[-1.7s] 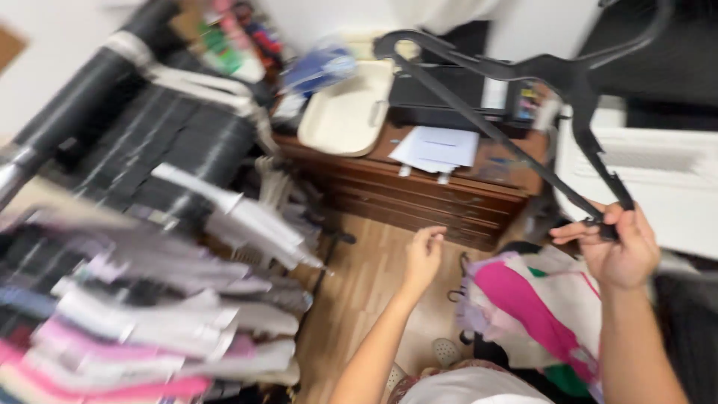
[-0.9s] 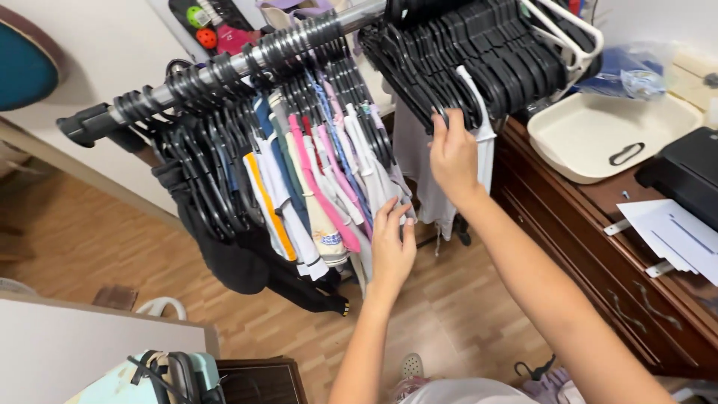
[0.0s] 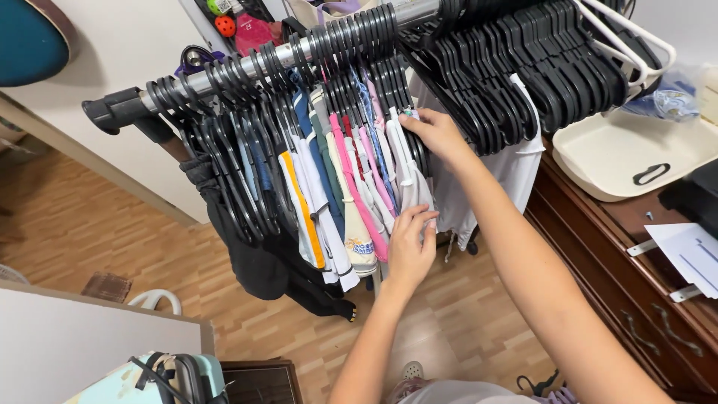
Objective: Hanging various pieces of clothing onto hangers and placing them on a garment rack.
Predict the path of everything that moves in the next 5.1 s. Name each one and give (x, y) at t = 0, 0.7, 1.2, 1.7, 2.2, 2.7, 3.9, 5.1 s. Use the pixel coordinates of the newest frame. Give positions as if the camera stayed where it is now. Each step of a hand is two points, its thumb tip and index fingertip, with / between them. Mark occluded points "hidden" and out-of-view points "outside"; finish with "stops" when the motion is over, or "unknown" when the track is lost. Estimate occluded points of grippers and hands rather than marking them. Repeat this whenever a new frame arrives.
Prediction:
black plastic hanger: (406, 95) (478, 100) (566, 228) (660, 303) outside outside (717, 242) (402, 78)
lilac underwear: hidden (460, 174) (559, 284) (593, 307) (710, 401) outside outside outside
left hand: (430, 224)/(433, 215) (439, 221)/(441, 212) (513, 216)/(493, 196) (508, 238)/(515, 230) (662, 363)/(679, 363) outside (699, 325)/(694, 287) (415, 226)/(409, 210)
right hand: (403, 117)/(403, 120) (512, 155)/(515, 138) (621, 279)/(622, 269) outside outside outside outside (416, 119)/(412, 97)

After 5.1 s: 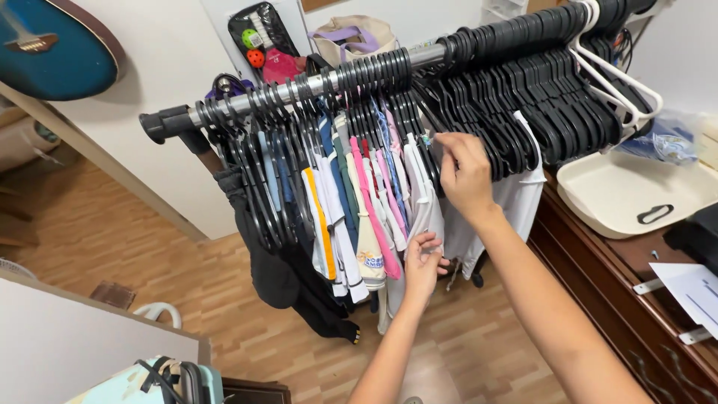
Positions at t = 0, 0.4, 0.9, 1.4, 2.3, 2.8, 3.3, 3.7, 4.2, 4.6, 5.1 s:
black plastic hanger: hidden (432, 129) (465, 121) (531, 224) outside outside outside outside (546, 165) (449, 132) (435, 123)
grey floral underwear: hidden (443, 174) (470, 179) (514, 272) (533, 361) outside outside outside stops
left hand: (437, 249)/(431, 234) (441, 253)/(437, 239) (469, 260)/(469, 253) (487, 258)/(474, 233) (513, 282)/(518, 285) outside outside (641, 364)/(648, 367) (454, 265)/(460, 263) (421, 272)/(429, 268) (423, 271)/(428, 267)
right hand: (449, 148)/(446, 129) (431, 140)/(438, 149) (472, 123)/(482, 111) (581, 264)/(576, 247) outside outside outside outside (561, 250)/(567, 219) (467, 185)/(468, 161) (445, 122)/(460, 92)

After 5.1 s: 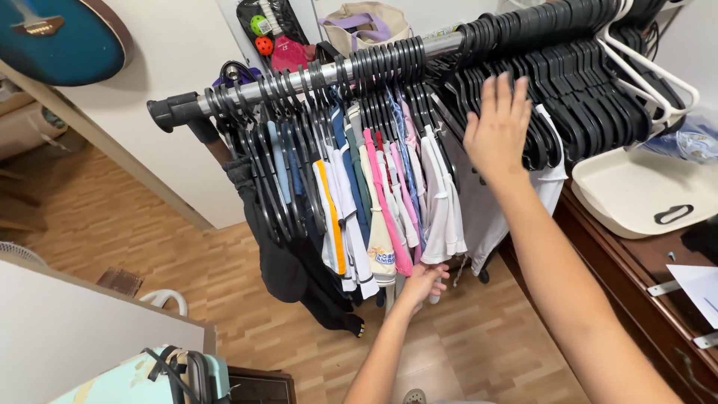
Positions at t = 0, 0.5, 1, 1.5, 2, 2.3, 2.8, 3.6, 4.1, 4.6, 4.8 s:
black plastic hanger: hidden (442, 122) (502, 150) (585, 287) (673, 353) outside outside outside outside (590, 191) (522, 159)
pale pink underwear: hidden (453, 169) (485, 195) (544, 342) (573, 361) (617, 366) outside outside stops
left hand: (439, 269)/(444, 265) (454, 271)/(460, 270) (460, 284)/(465, 283) (526, 270)/(514, 253) (539, 269)/(541, 283) (557, 263)/(567, 274) outside outside outside (482, 220)/(485, 212) (452, 221)/(453, 201)
right hand: (471, 116)/(489, 85) (435, 136)/(445, 127) (515, 153)/(513, 148) (646, 346)/(629, 330) outside outside outside outside outside (623, 306)/(642, 241) (545, 248)/(564, 181)

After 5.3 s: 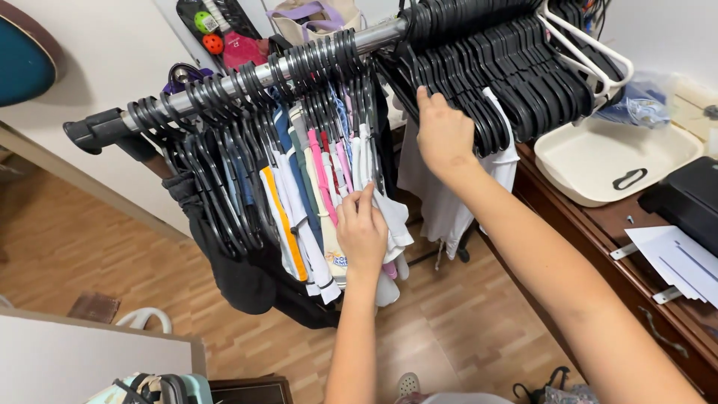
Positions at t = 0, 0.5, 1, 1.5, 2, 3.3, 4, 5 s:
black plastic hanger: hidden hidden (380, 99) (471, 156) (582, 269) outside outside (391, 96)
black garment: (385, 146) (385, 146) (395, 170) (447, 194) (557, 318) outside outside outside
left hand: (370, 206)/(370, 184) (375, 202)/(374, 185) (381, 210)/(386, 191) (405, 208)/(407, 190) (502, 226)/(507, 218) outside (625, 313)/(634, 309) (366, 195)/(362, 182)
right hand: (430, 122)/(422, 88) (427, 126)/(420, 89) (370, 126)/(384, 107) (498, 191)/(494, 164) (631, 318)/(630, 299) outside outside (394, 105)/(400, 69)

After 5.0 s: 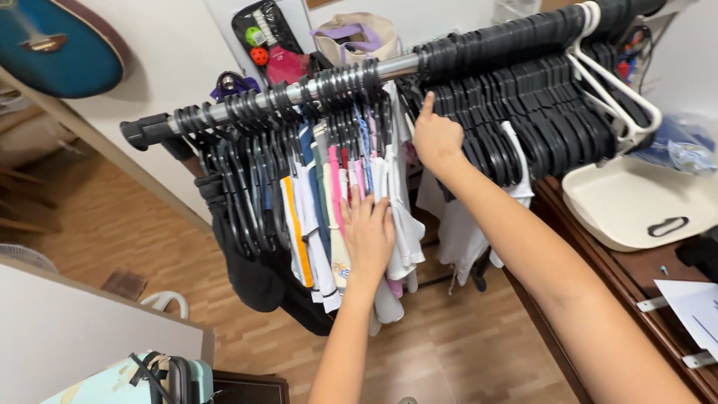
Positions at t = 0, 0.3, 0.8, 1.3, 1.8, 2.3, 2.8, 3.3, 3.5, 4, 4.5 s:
black plastic hanger: hidden (396, 118) (442, 121) (553, 234) (678, 337) outside outside outside outside (657, 278) (446, 150)
white crop T-shirt: (406, 208) (414, 205) (448, 204) (521, 305) (610, 361) outside outside outside outside stops
white top on a black hanger: hidden hidden hidden hidden hidden hidden hidden hidden hidden (430, 221) (412, 231)
left hand: (387, 211)/(385, 197) (400, 209)/(395, 204) (389, 211)/(394, 198) (469, 217)/(469, 196) (557, 284)/(561, 282) (686, 350)/(684, 350) outside outside outside (629, 290)/(631, 282) (407, 200)/(390, 186)
right hand: (426, 127)/(436, 93) (382, 151)/(402, 117) (454, 146)/(457, 137) (610, 288)/(598, 283) (685, 334)/(677, 329) outside outside outside outside outside (475, 197)/(478, 167)

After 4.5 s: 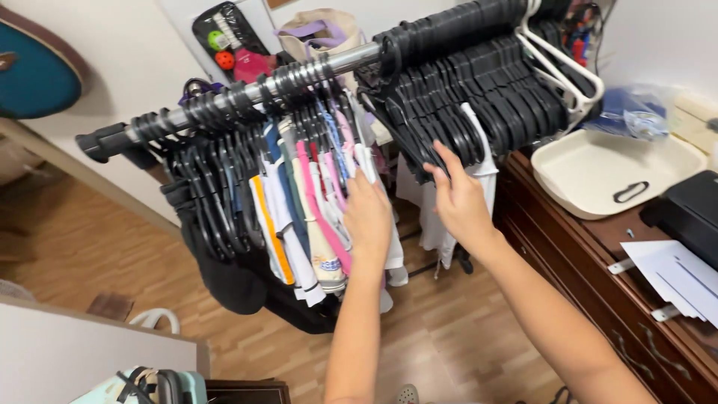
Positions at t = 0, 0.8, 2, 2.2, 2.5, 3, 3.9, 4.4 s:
white top on a black hanger: (384, 213) (404, 178) (390, 171) stops
black plastic hanger: hidden hidden hidden (354, 95) (395, 92) (534, 256) outside outside
pink patterned underwear: hidden (371, 193) (371, 193) (369, 186) (387, 169) (515, 304) (586, 342) outside
left hand: (376, 184)/(359, 171) (455, 193)/(449, 163) (354, 196)/(355, 174) (361, 190)/(352, 167) (360, 193)/(353, 170) (454, 259)/(466, 239) (615, 310)/(624, 305) outside
right hand: (437, 172)/(438, 143) (398, 117)/(407, 97) (379, 144)/(379, 133) (352, 140)/(358, 148) (392, 149)/(390, 139) (571, 329)/(561, 317) outside outside

